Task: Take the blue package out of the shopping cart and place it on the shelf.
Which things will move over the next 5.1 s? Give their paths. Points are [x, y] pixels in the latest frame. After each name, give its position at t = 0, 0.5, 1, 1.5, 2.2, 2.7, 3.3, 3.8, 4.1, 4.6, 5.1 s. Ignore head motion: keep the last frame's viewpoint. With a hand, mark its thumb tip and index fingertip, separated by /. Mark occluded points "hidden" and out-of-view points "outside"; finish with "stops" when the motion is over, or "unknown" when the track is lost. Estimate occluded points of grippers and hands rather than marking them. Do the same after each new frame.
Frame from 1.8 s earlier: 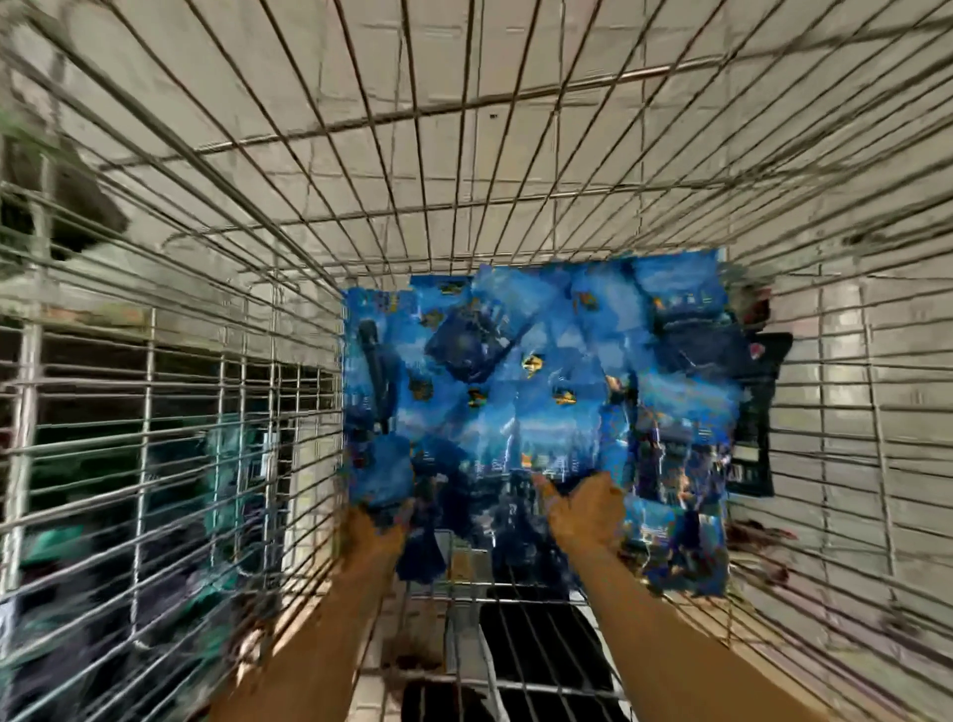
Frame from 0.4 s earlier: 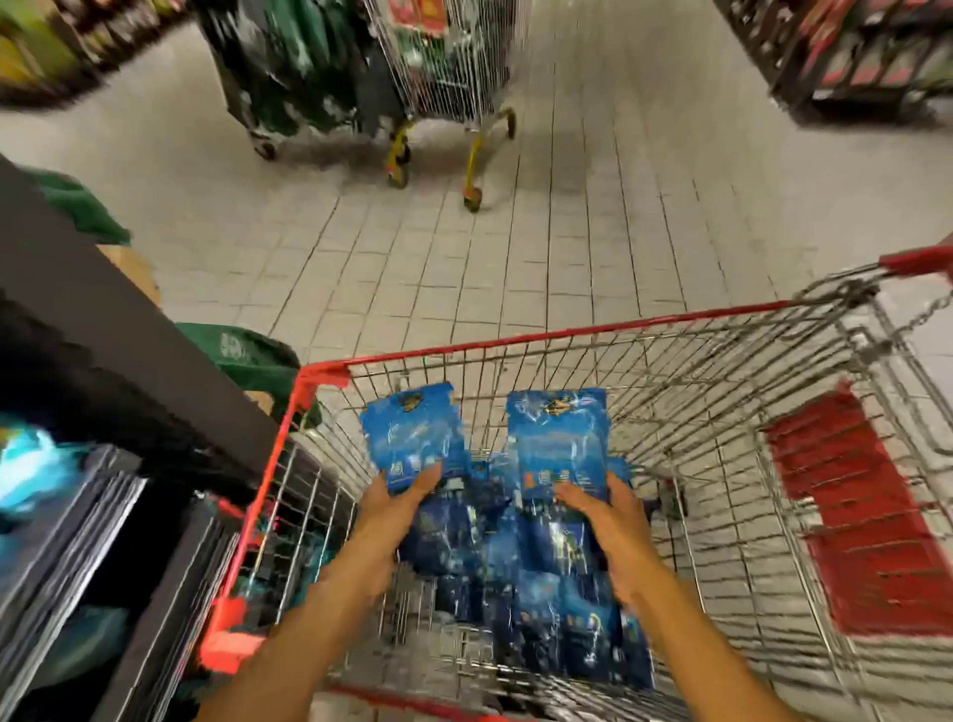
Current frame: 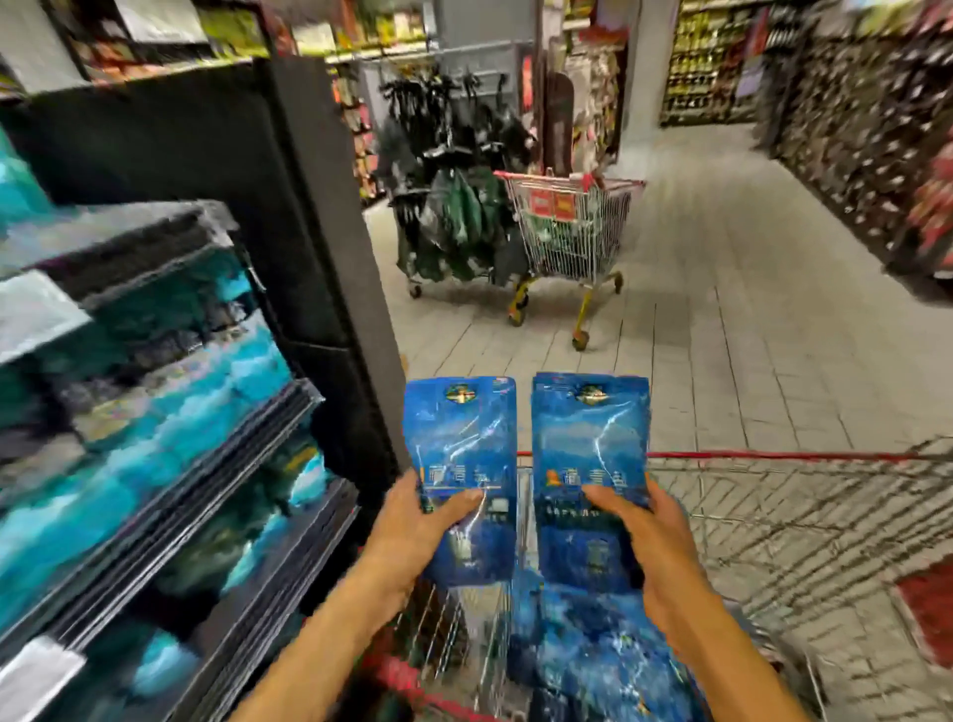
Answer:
blue salt pouch: [463, 476] outside hidden outside outside outside stops
blue salt pouch: [591, 479] [133, 363] outside outside outside outside stops
blue salt pouch: [590, 681] [590, 681] [590, 681] [590, 681] [590, 681] [590, 681] [590, 681] [590, 681] [590, 681] [590, 681] [591, 701]
left hand: [486, 496]/[463, 475] outside unknown
right hand: [583, 495]/[595, 465] [183, 392]/[201, 339] outside outside outside outside [158, 342]/[156, 346] [624, 497]/[619, 502] [676, 605]/[672, 608] [604, 698]/[616, 704] [570, 711]/[587, 721]

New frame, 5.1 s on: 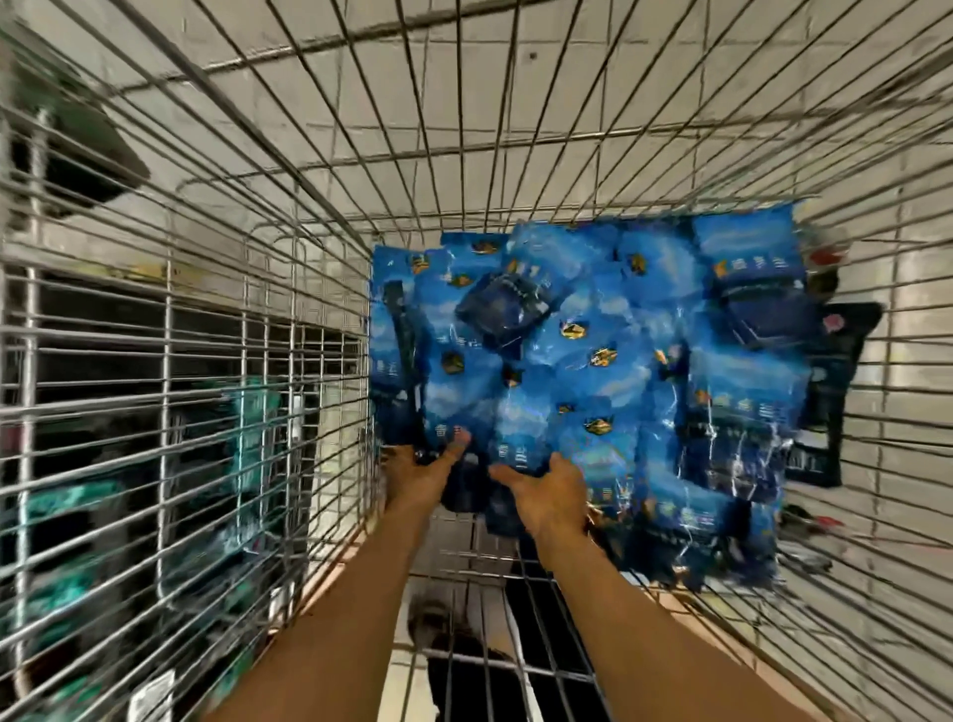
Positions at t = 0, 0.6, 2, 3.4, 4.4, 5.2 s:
blue salt pouch: [521, 444] [612, 462] hidden hidden hidden hidden
left hand: [470, 437]/[440, 433] [500, 431]/[450, 431] unknown
right hand: [487, 471]/[518, 466] [592, 476]/[611, 444] unknown

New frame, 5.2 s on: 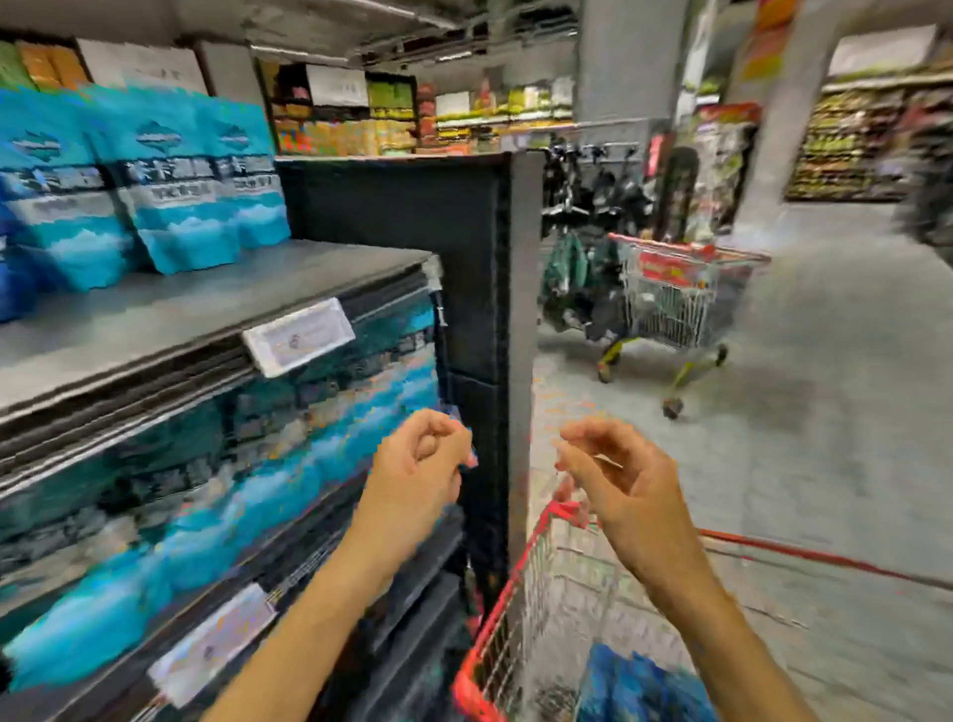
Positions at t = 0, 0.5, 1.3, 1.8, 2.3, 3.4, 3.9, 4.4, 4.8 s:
blue salt pouch: hidden hidden [699, 709] [695, 714] [687, 706] [579, 440] [112, 277] outside outside
blue salt pouch: hidden hidden outside outside outside [746, 463] [326, 252] outside outside
left hand: [461, 435]/[462, 448] [726, 644]/[730, 660] [693, 708]/[664, 713] outside/[679, 719] outside/[678, 719] [594, 448]/[569, 422] [128, 297]/[93, 276] outside outside
right hand: [559, 455]/[560, 445] [838, 682]/[832, 686] outside outside outside [711, 495]/[728, 465] [321, 325]/[322, 288] outside outside

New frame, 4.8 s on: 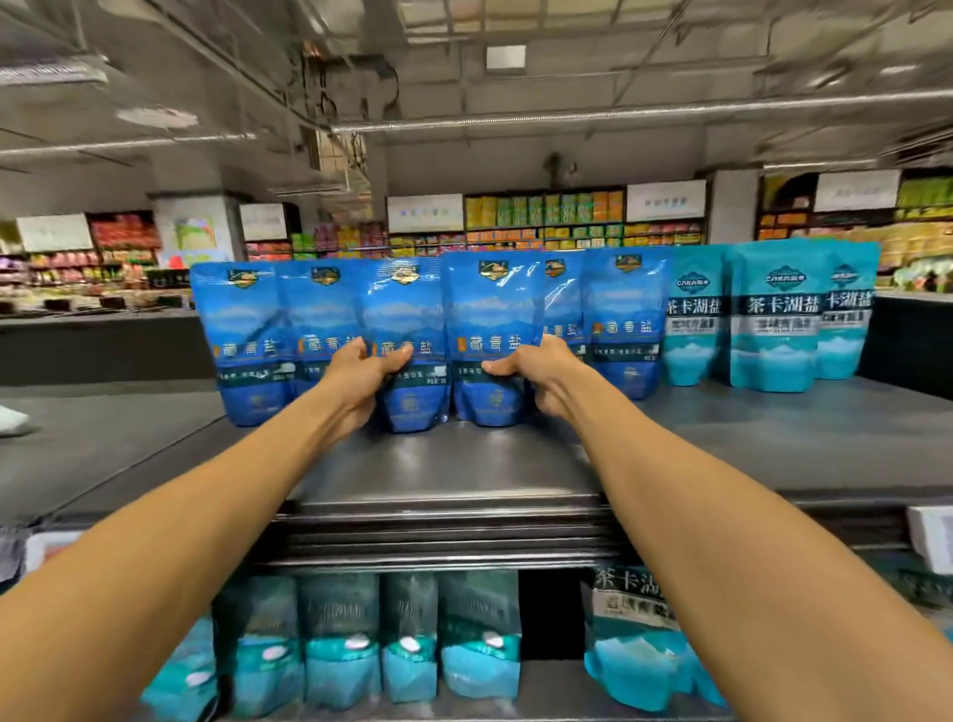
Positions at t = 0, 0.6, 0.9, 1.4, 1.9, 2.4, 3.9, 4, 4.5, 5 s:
blue salt pouch: [493, 338] [493, 334] [473, 333] stops
left hand: [415, 356]/[407, 351] [404, 388]/[377, 367] [406, 397]/[370, 362] [412, 406]/[343, 350] [404, 360]/[385, 359] [739, 459]/[739, 459] outside unknown
right hand: [474, 367]/[524, 345] [487, 381]/[519, 369] [472, 379]/[500, 365] [473, 380]/[509, 378] [523, 353]/[554, 347] [884, 483]/[882, 469] unknown

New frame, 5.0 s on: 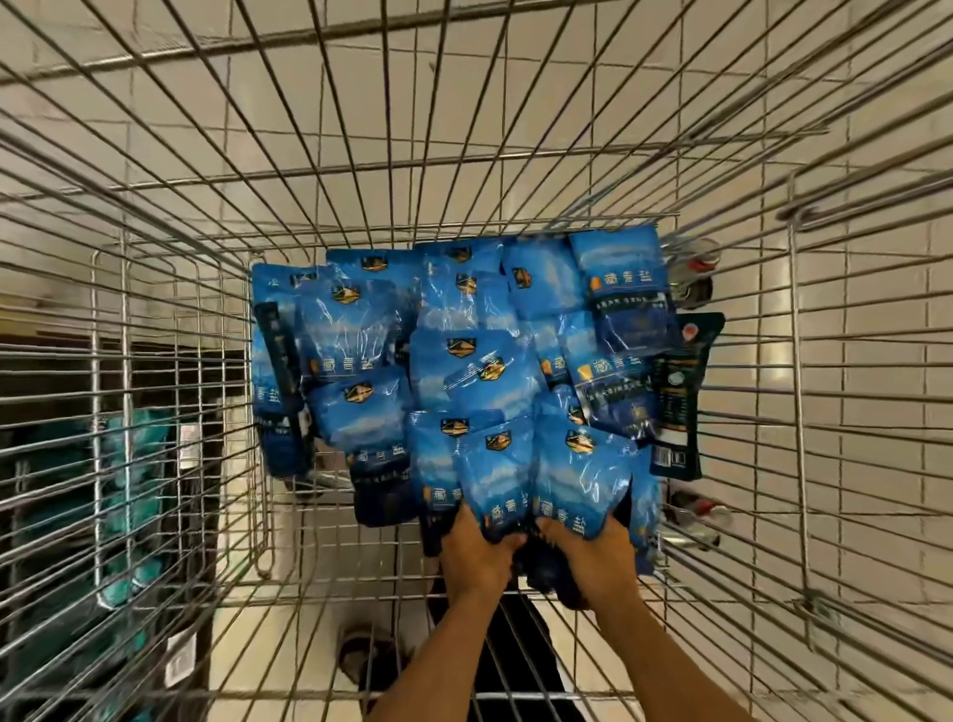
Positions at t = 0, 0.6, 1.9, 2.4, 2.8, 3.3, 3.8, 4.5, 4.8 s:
blue salt pouch: [496, 482] [425, 483] hidden hidden hidden hidden hidden hidden hidden
left hand: [528, 536]/[490, 500] [439, 516]/[428, 497] unknown
right hand: [539, 524]/[556, 507] [514, 544]/[544, 477] unknown

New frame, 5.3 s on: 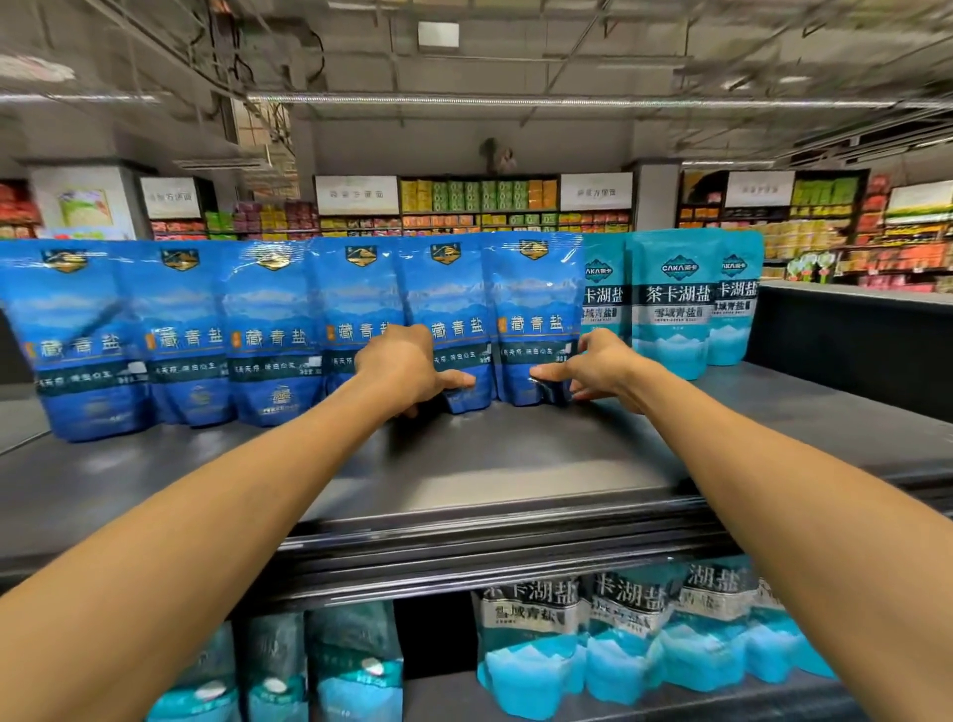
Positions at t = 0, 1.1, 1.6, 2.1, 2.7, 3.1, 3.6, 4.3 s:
blue salt pouch: [535, 319] [617, 347] hidden hidden hidden hidden hidden hidden
left hand: [475, 375]/[418, 374] outside unknown
right hand: [527, 370]/[553, 365] outside unknown

